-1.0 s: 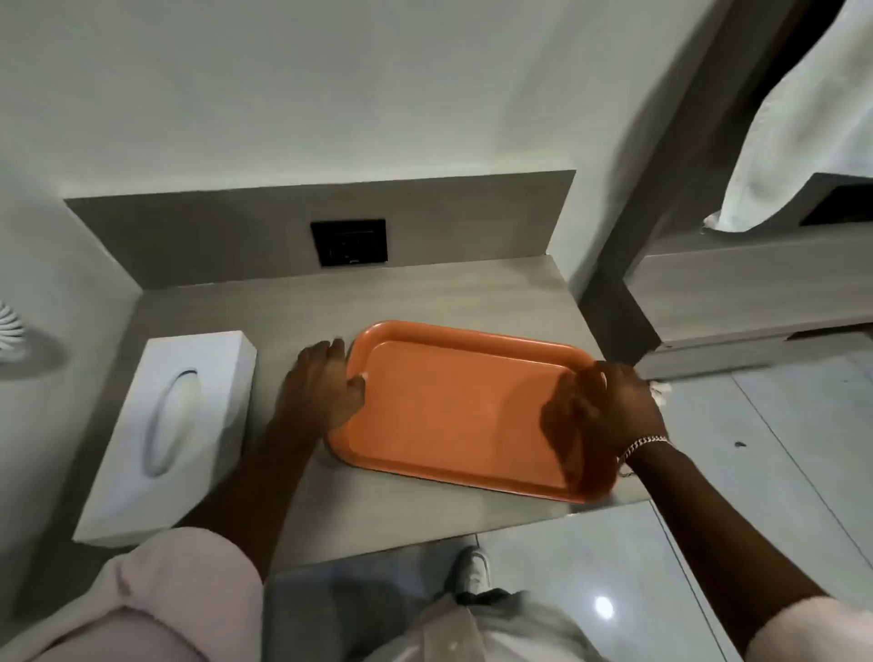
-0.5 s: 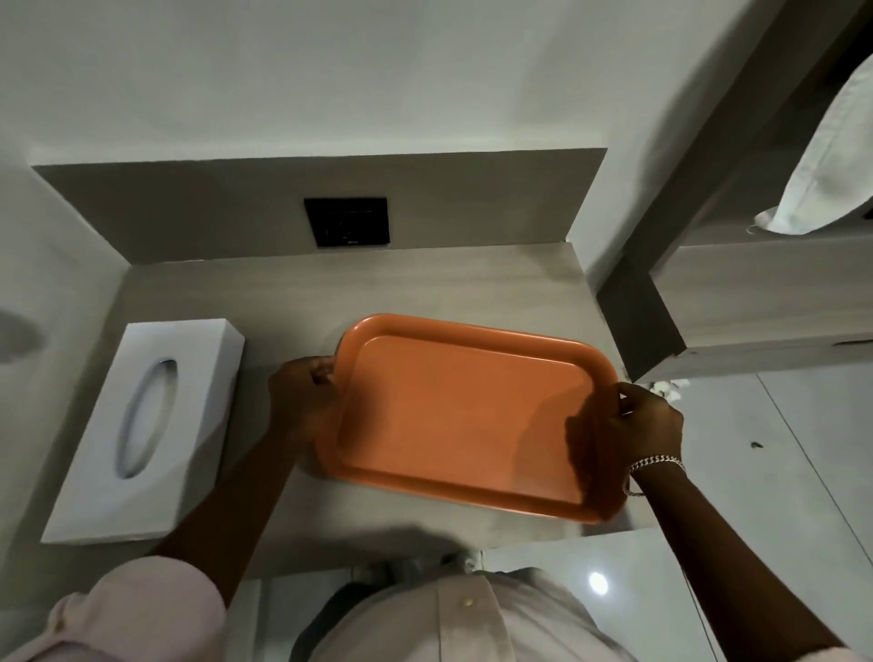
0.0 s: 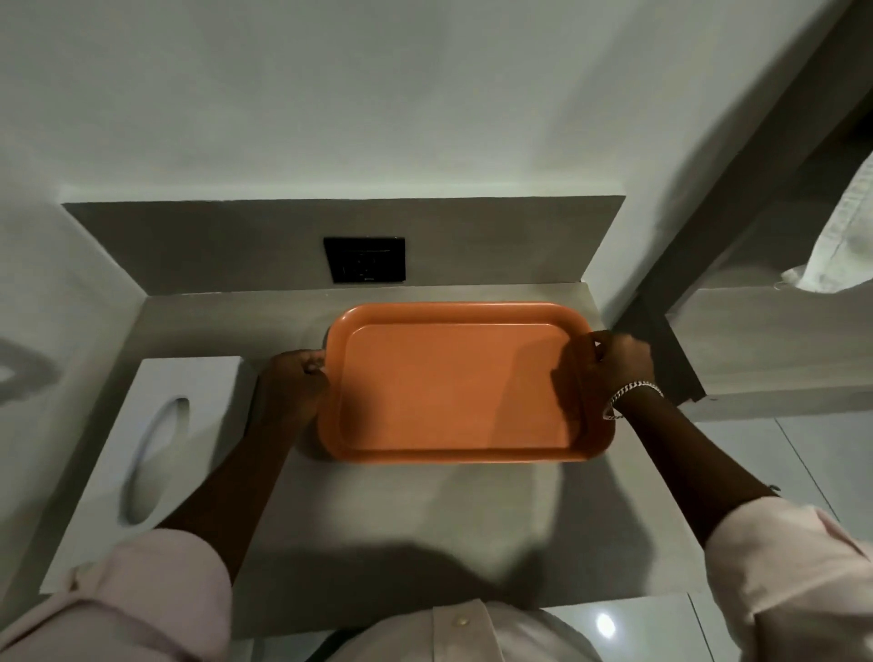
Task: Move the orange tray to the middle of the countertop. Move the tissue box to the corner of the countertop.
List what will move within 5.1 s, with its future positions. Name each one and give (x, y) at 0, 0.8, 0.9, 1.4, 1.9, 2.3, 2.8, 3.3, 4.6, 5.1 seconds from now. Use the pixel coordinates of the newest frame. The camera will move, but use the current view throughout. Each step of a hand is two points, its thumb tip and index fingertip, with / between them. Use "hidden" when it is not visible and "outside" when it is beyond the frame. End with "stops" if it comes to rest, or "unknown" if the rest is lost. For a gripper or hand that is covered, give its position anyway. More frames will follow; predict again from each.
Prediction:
orange plastic tray: (464, 382) (457, 381) (456, 380) (451, 361) (447, 341) stops
white tissue box: (154, 464) (154, 464) (154, 464) (154, 464) (154, 464) (154, 464) (154, 464) (159, 463) (130, 386) (126, 388)
left hand: (313, 381)/(329, 358) (427, 451)/(395, 391) (444, 472)/(415, 406) (438, 456)/(411, 398) (431, 429)/(407, 374) (375, 442)/(338, 387) (230, 481)/(152, 438) (224, 479)/(126, 440) (191, 418)/(109, 378) (196, 489)/(140, 438)
right hand: (587, 356)/(580, 352) (493, 429)/(505, 387) (477, 457)/(488, 411) (463, 448)/(477, 402) (459, 422)/(471, 386) (406, 452)/(411, 393) (281, 529)/(270, 461) (258, 534)/(251, 461) (254, 538)/(248, 461) (222, 470)/(159, 413)

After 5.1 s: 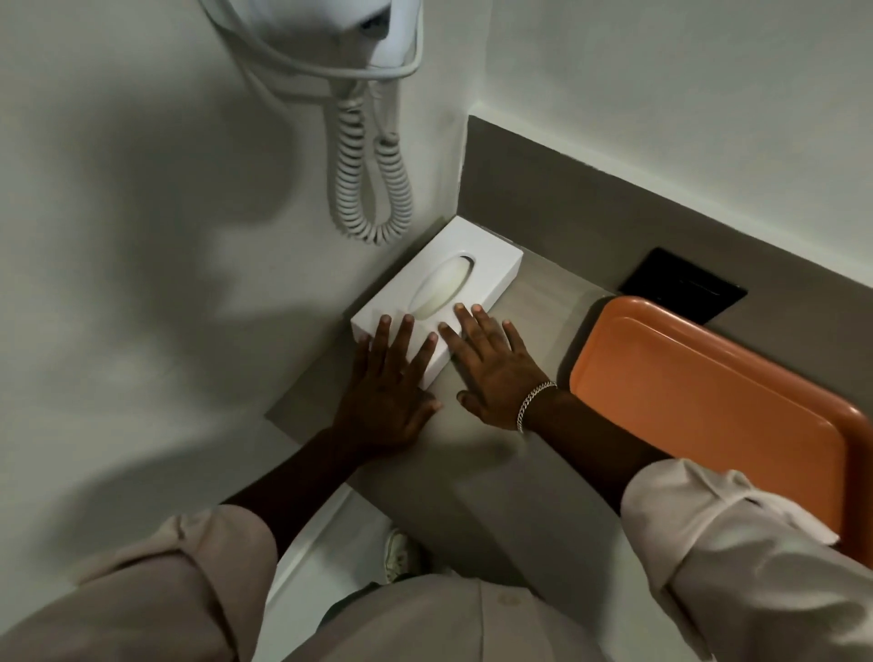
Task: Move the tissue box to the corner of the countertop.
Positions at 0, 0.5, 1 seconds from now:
white tissue box: (441, 291) (445, 268) (449, 251)
left hand: (443, 402)/(428, 335) (452, 380)/(434, 312) (456, 361)/(438, 295)
right hand: (458, 397)/(447, 323) (440, 374)/(449, 298) (450, 348)/(453, 280)

